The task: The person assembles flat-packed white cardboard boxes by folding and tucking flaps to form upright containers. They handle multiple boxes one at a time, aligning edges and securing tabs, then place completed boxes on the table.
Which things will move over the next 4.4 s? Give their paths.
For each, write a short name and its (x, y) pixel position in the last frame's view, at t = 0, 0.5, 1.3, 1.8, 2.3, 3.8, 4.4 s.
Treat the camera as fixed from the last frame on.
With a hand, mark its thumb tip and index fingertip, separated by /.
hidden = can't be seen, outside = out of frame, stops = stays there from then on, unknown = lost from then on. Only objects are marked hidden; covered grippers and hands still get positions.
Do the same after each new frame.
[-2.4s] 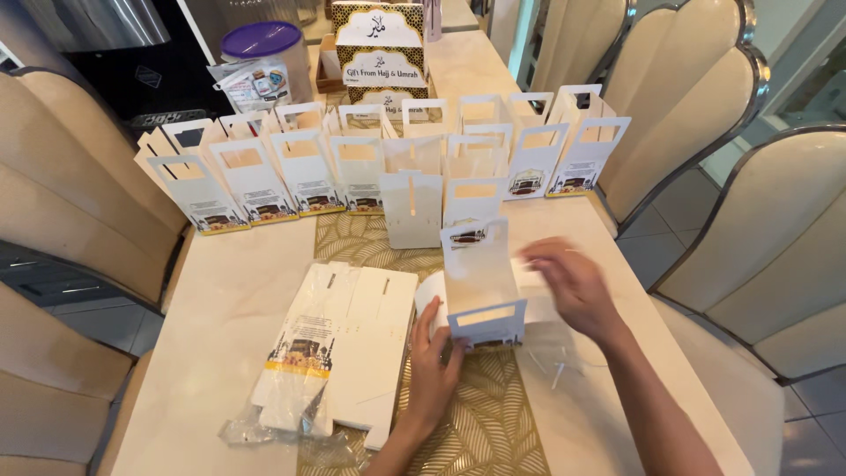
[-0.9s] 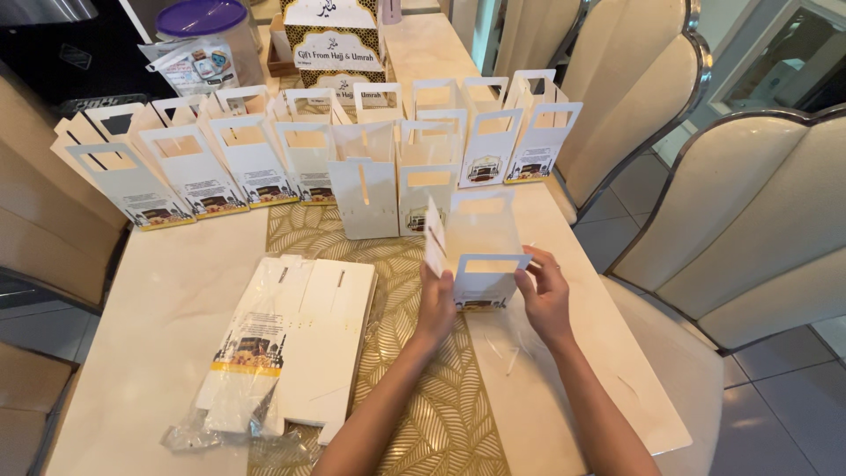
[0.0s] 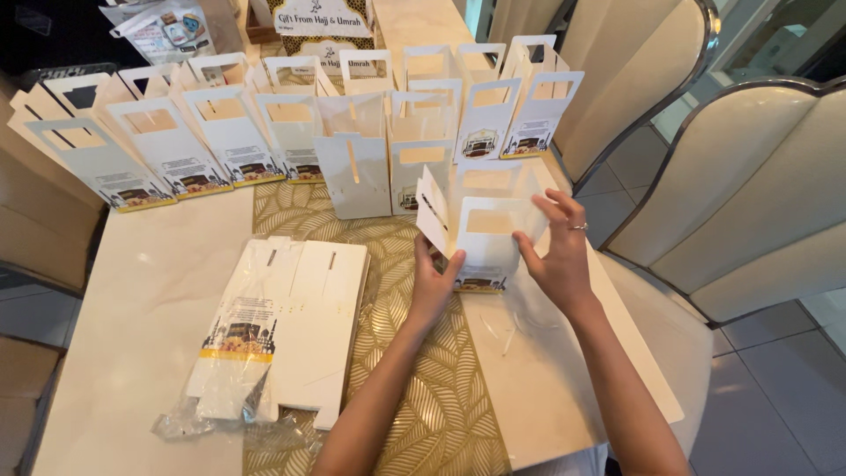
left hand: (463, 254)/(432, 224) (462, 260)/(449, 235) (504, 254)/(500, 220) (506, 256)/(509, 219) (499, 264)/(509, 233) (498, 259)/(509, 224) (497, 258)/(489, 219)
right hand: (516, 236)/(536, 199) (519, 240)/(538, 207) (533, 254)/(542, 206) (526, 259)/(532, 212) (524, 259)/(528, 212) (522, 212)/(519, 208) (531, 207)/(523, 211)

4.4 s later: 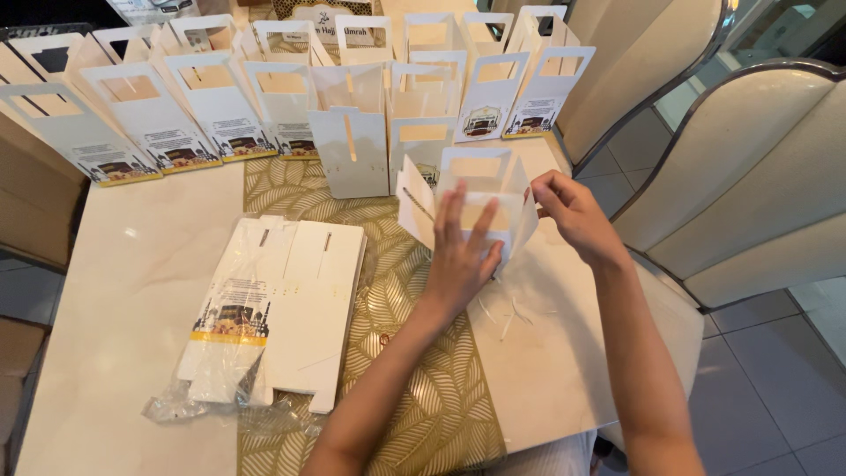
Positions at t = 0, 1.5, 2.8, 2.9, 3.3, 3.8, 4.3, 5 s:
white cardboard gift box: (473, 214) (480, 231) (483, 134) stops
left hand: (498, 242)/(493, 200) (454, 265)/(424, 228) (474, 194)/(443, 169) (458, 216)/(430, 186) (506, 292)/(494, 259) (464, 355)/(463, 351) (324, 357)/(272, 328) (333, 338)/(270, 322)
right hand: (537, 188)/(527, 192) (491, 269)/(500, 233) (506, 174)/(513, 150) (525, 188)/(527, 163) (518, 271)/(503, 254) (471, 351)/(457, 333) (342, 322)/(334, 309) (346, 335)/(337, 319)

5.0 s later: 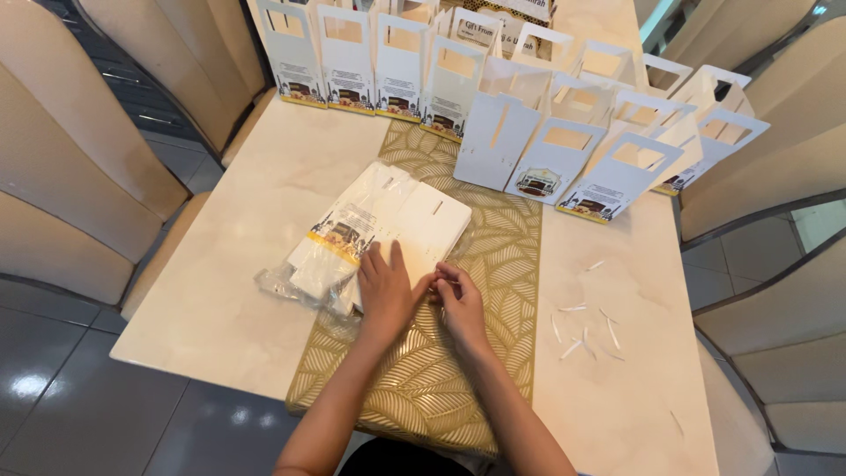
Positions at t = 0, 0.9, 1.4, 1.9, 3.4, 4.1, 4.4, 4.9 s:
flat-packed white cardboard box: (389, 239) (389, 239) (389, 239) (391, 236) (610, 235) (621, 221) (613, 228) (613, 224)
left hand: (431, 278)/(391, 243) (435, 281)/(401, 238) (434, 282)/(407, 238) (435, 274)/(416, 240) (581, 215)/(596, 196) (567, 215)/(588, 194) (549, 229)/(598, 200) (567, 215)/(594, 186)
right hand: (441, 281)/(438, 266) (460, 237)/(470, 218) (458, 210)/(468, 194) (433, 241)/(444, 226) (649, 228)/(642, 229) (617, 268)/(639, 235) (602, 276)/(606, 242) (600, 253)/(613, 214)

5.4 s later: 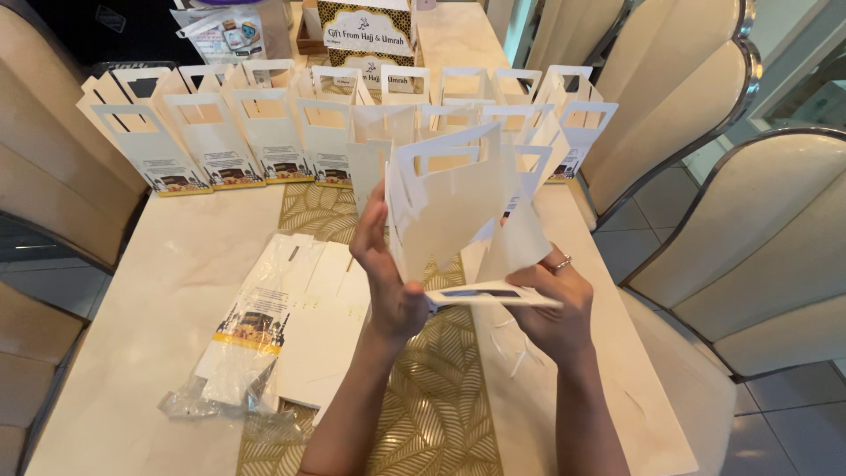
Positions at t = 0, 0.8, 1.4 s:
flat-packed white cardboard box: (465, 225) (503, 223) (494, 191)
left hand: (420, 277)/(382, 204) (453, 244)/(399, 194) (477, 248)/(478, 232)
right hand: (487, 291)/(508, 279) (571, 262)/(627, 246) (534, 259)/(534, 211)

